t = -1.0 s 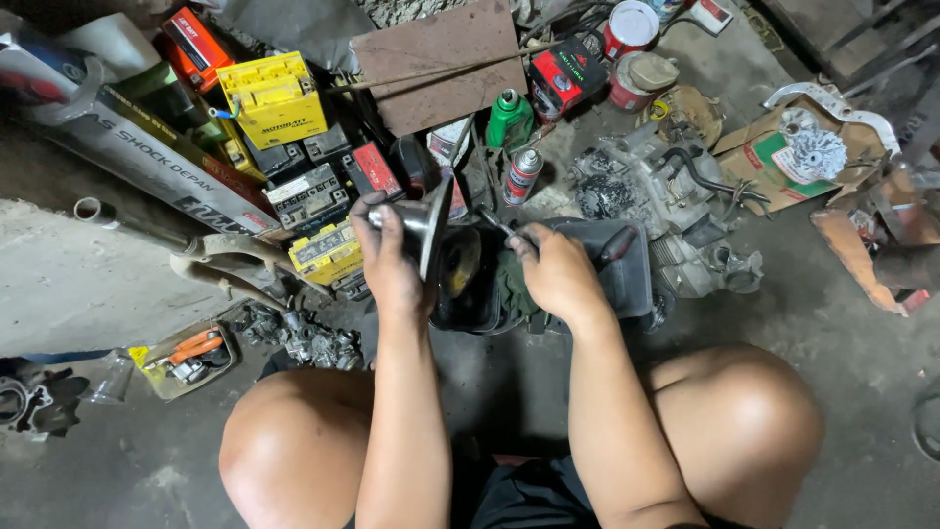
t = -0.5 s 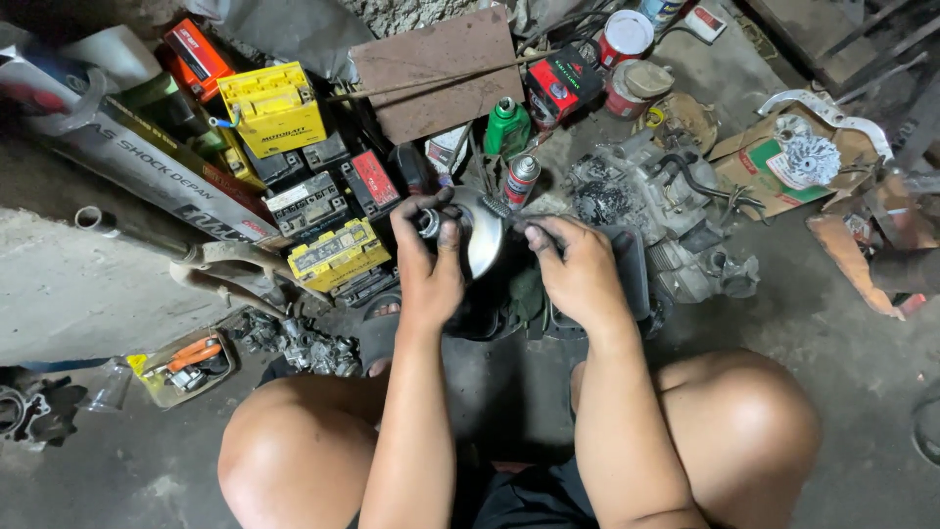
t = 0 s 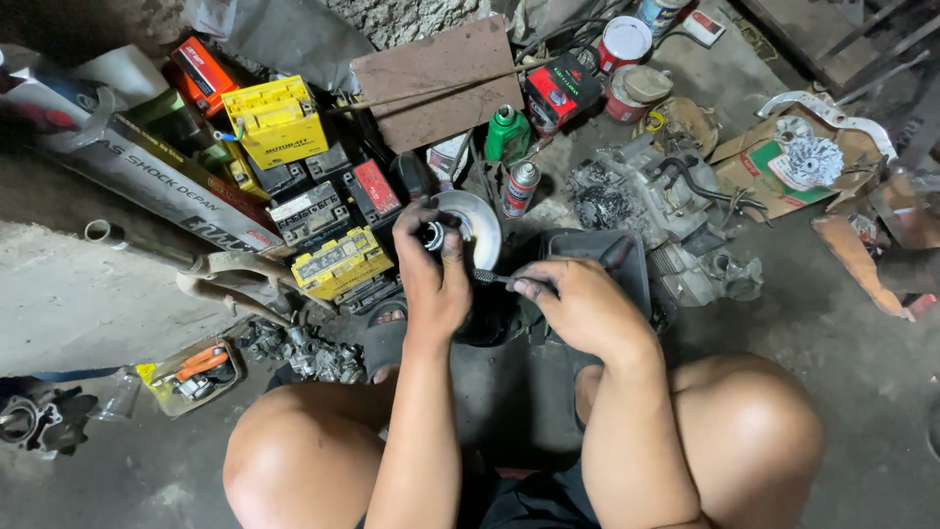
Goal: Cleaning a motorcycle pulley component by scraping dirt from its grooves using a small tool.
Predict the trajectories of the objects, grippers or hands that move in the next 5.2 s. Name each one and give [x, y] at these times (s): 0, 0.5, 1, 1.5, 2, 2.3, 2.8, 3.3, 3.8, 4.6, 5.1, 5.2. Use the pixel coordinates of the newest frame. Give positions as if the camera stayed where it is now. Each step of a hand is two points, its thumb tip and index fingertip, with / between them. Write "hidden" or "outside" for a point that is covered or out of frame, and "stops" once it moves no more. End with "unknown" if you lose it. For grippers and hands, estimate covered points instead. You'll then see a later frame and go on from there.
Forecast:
round metal pulley with hub: [458, 235] [450, 240] [456, 241] [456, 236] [457, 237] [479, 246] [485, 254] [492, 256] [481, 251] [471, 248] [463, 247] [460, 245]
small dark cleaning brush: [507, 281] [536, 244] [526, 258] [518, 270] [537, 255] [540, 246] [537, 244] [536, 250] [530, 255] [525, 250] [521, 252] [521, 261]
left hand: [454, 237]/[438, 220] [443, 234]/[427, 217] [447, 238]/[429, 220] [457, 238]/[421, 217] [474, 241]/[430, 220] [501, 254]/[463, 221] [510, 262]/[476, 230] [516, 268]/[484, 234] [507, 261]/[471, 234] [493, 253]/[458, 230] [488, 250]/[451, 228] [484, 248]/[447, 227]
right hand: [526, 285]/[515, 283] [553, 259]/[556, 253] [520, 275]/[520, 274] [526, 280]/[528, 272] [553, 267]/[544, 255] [545, 255]/[538, 244] [544, 252]/[539, 245] [547, 259]/[539, 254] [547, 267]/[537, 261] [545, 265]/[534, 260] [542, 269]/[532, 263] [541, 274]/[532, 267]

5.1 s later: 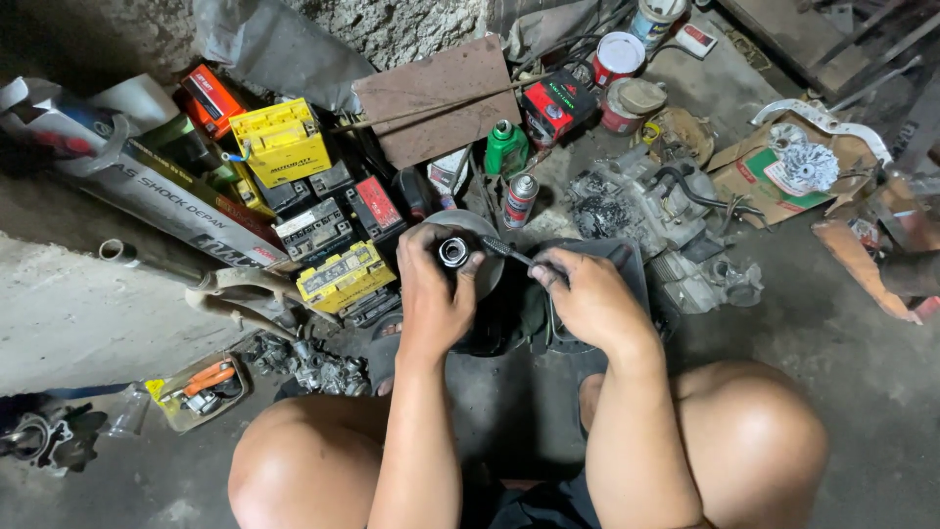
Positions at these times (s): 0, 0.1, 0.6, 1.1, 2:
left hand: [485, 256]/[448, 235] [482, 254]/[444, 234] [459, 248]/[425, 233] [457, 250]/[424, 229] [468, 263]/[435, 234]
right hand: [539, 273]/[530, 268] [538, 278]/[530, 272] [546, 279]/[544, 273] [530, 268]/[528, 279] [508, 277]/[518, 282]

